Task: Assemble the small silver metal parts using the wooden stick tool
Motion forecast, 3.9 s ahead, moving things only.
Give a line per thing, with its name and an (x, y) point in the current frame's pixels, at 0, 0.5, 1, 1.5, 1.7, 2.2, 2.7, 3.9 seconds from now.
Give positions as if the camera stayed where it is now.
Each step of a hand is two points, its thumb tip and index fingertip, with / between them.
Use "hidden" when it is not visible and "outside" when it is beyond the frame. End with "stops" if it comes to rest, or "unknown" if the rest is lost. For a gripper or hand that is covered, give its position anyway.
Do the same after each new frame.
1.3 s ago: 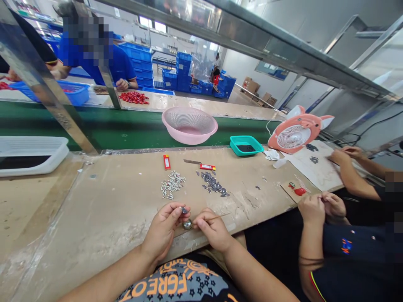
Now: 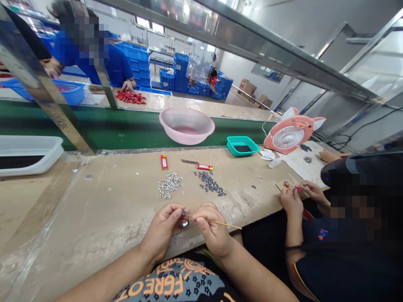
thin wooden stick: (217, 222) (206, 220) (220, 222) (218, 221) (219, 221) (210, 205) (175, 205) (205, 220)
dark grey oval piece: (184, 213) (182, 210) (185, 214) (186, 215) (184, 213) (188, 223) (185, 227) (179, 210)
left hand: (182, 209)/(185, 211) (179, 206)/(182, 207) (183, 210)/(185, 212) (184, 211)/(187, 213) (183, 209)/(185, 212) (185, 216)/(188, 218) (183, 221)/(187, 223) (177, 209)/(179, 207)
right hand: (200, 220)/(194, 221) (192, 221)/(191, 227) (203, 218)/(196, 221) (202, 217)/(195, 222) (202, 217)/(196, 222) (198, 195)/(194, 194) (168, 199)/(168, 197) (184, 211)/(187, 210)

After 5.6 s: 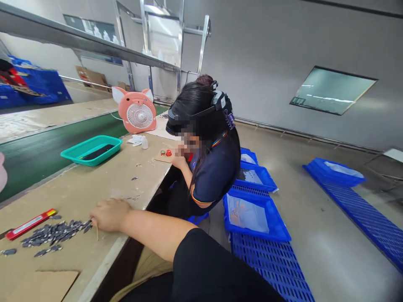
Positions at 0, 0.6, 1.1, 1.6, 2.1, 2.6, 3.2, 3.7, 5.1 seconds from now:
thin wooden stick: (97, 230) (88, 253) (75, 286) outside outside outside outside outside outside

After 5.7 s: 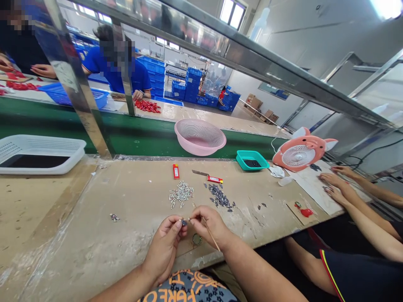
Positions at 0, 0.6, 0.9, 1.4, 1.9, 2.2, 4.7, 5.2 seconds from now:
thin wooden stick: (211, 234) (209, 237) (208, 235) (235, 242) (235, 222) (233, 219) hidden (242, 247)
dark grey oval piece: (184, 223) (188, 227) (190, 228) (188, 233) (117, 227) hidden hidden hidden
small silver metal part: (189, 221) (189, 225) (191, 226) (190, 235) (116, 231) hidden hidden hidden
left hand: (181, 221)/(183, 221) (187, 226)/(189, 225) (190, 231)/(190, 228) (187, 230)/(186, 221) (121, 226)/(118, 221) (139, 228)/(136, 220) unknown
right hand: (193, 220)/(190, 221) (192, 230)/(192, 227) (194, 233)/(193, 229) (222, 222)/(221, 219) (233, 215)/(231, 212) (232, 212)/(230, 210) unknown

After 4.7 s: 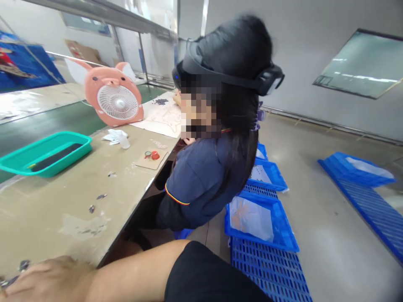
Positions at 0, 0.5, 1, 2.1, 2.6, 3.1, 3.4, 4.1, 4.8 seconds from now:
thin wooden stick: hidden outside (60, 299) hidden hidden outside outside outside hidden

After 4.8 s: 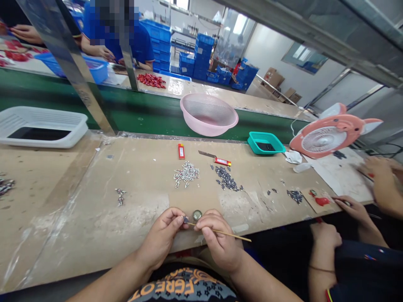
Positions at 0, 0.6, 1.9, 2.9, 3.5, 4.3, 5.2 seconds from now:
thin wooden stick: (220, 232) (219, 224) (220, 231) (224, 195) (194, 196) (203, 253) (210, 293)
dark grey oval piece: (186, 221) (185, 220) (185, 222) (180, 222) (178, 224) (178, 226) (181, 249)
small silver metal part: hidden hidden hidden hidden hidden (180, 225) (184, 245)
left hand: (184, 217)/(184, 221) (183, 216)/(183, 219) (184, 217)/(184, 221) (177, 217)/(178, 222) (176, 218)/(177, 223) (176, 221)/(177, 223) (183, 245)/(180, 233)
right hand: (206, 228)/(197, 229) (208, 220)/(203, 222) (205, 228)/(197, 230) (220, 184)/(219, 183) (187, 185)/(187, 185) (190, 227)/(185, 229) (191, 260)/(187, 257)

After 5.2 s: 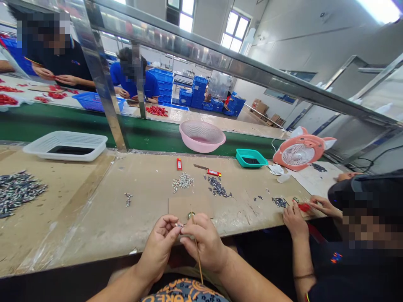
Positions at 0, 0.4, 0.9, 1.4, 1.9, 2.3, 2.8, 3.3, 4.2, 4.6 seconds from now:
thin wooden stick: (199, 260) (207, 256) (207, 261) (220, 204) (211, 195) (207, 219) (212, 226) (218, 233) (216, 228) (208, 229)
dark grey oval piece: (178, 226) (183, 232) (186, 235) (121, 213) (117, 211) (114, 209) stops
small silver metal part: (180, 225) (185, 231) (187, 234) (122, 214) (118, 212) (114, 211) stops
dark grey oval piece: hidden hidden hidden hidden hidden hidden (184, 230) (176, 227) stops
left hand: (180, 227)/(177, 221) (181, 235)/(180, 229) (182, 234)/(179, 226) (125, 212)/(121, 210) (121, 208)/(121, 203) (174, 231)/(178, 223) (183, 235)/(183, 229) (175, 226)/(175, 225) stops
right hand: (186, 238)/(182, 234) (191, 236)/(190, 237) (192, 240)/(192, 242) (217, 194)/(215, 192) (212, 187)/(209, 188) (198, 207)/(193, 204) (187, 231)/(187, 230) (202, 224)/(194, 221) (204, 222)/(196, 228) (195, 226)/(188, 231)

